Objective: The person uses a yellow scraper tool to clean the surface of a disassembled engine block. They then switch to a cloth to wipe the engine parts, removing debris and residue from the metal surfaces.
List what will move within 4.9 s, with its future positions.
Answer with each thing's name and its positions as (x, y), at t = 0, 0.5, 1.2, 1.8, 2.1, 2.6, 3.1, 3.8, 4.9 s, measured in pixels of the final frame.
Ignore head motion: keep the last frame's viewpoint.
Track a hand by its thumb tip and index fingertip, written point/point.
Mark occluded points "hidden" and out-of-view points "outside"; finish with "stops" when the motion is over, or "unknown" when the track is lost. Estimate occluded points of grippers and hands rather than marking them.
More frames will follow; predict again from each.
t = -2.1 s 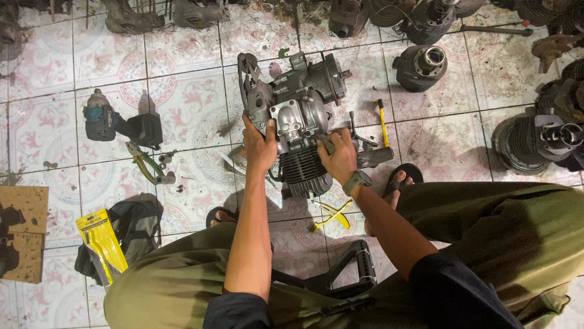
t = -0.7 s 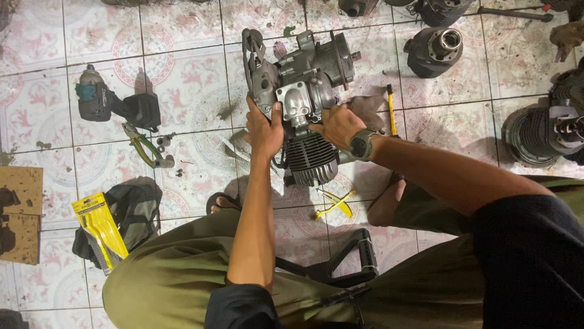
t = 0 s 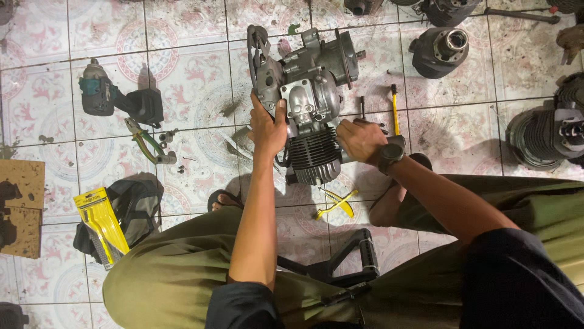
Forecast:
dirty grey-brown cloth: (359, 125) (358, 128) (352, 126) (355, 126) (355, 129) (347, 132) (342, 122) (358, 129) (361, 128)
right hand: (337, 137)/(341, 137) (326, 125)/(333, 124) (322, 125)/(325, 120) (329, 121)/(330, 123) (322, 130)/(324, 126) (331, 135)/(336, 130) (340, 120)/(346, 111) (318, 133)/(321, 128) (326, 131)/(323, 126)

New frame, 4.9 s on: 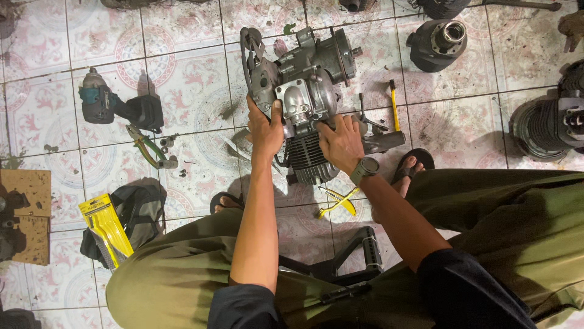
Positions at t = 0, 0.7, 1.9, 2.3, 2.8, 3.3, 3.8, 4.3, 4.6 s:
dirty grey-brown cloth: (358, 126) (354, 106) (353, 121) (345, 112) (357, 122) stops
right hand: (323, 131)/(320, 126) (336, 133)/(310, 123) (339, 133)/(316, 125) (334, 135)/(311, 123) (328, 142)/(316, 128) stops

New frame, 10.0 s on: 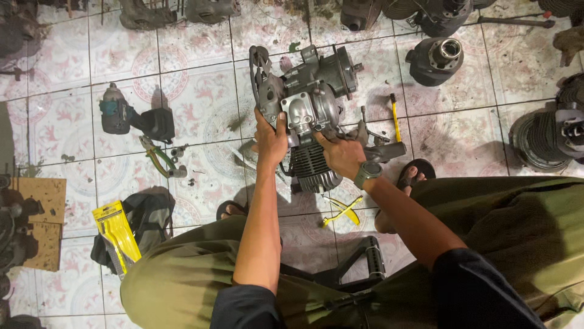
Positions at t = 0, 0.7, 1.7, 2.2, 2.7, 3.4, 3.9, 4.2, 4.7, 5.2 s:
dirty grey-brown cloth: (357, 134) (358, 135) (351, 136) (342, 134) (343, 132) (338, 134) (339, 141) (345, 143) (347, 150) (346, 154)
right hand: (328, 149)/(316, 134) (315, 147)/(310, 139) (319, 149)/(307, 141) (341, 145)/(333, 136) (352, 132)/(347, 132) (327, 138)/(336, 128) (322, 156)/(319, 152) (335, 160)/(332, 157) (326, 185)/(325, 181) (340, 183)/(342, 180)

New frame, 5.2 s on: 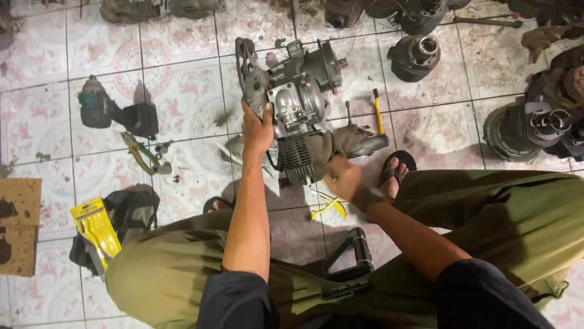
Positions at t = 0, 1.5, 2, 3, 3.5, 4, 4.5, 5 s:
dirty grey-brown cloth: (332, 146) (316, 194) (319, 191) stops
left hand: (267, 102)/(241, 99) (297, 173)/(294, 178) (302, 167)/(297, 166) (307, 175)/(299, 174) (308, 166)/(299, 167) (310, 169)/(301, 172) (306, 179)/(297, 181) (309, 180)/(299, 182)
right hand: (326, 174)/(329, 171) (323, 191)/(323, 193) (325, 184)/(326, 192) (323, 183)/(324, 192) (330, 181)/(332, 191) (328, 181)/(329, 187) (326, 192)/(330, 199) (333, 186)/(337, 193)

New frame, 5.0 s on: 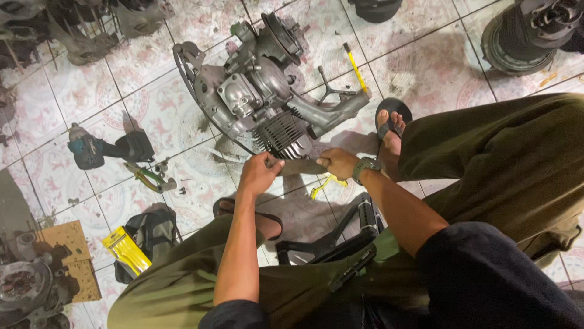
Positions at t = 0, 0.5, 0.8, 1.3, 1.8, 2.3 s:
dirty grey-brown cloth: (302, 167) (294, 158) (303, 161) (309, 161) (307, 159) (297, 156)
left hand: (283, 163)/(276, 168) (273, 143)/(268, 148) (282, 145)/(276, 150) (289, 153)/(282, 159) (291, 156)/(284, 162) (273, 141)/(267, 148)
right hand: (318, 160)/(325, 165) (310, 153)/(318, 163) (315, 145)/(323, 154) (323, 154)/(330, 156) (321, 146)/(330, 152) (312, 137)/(319, 138)

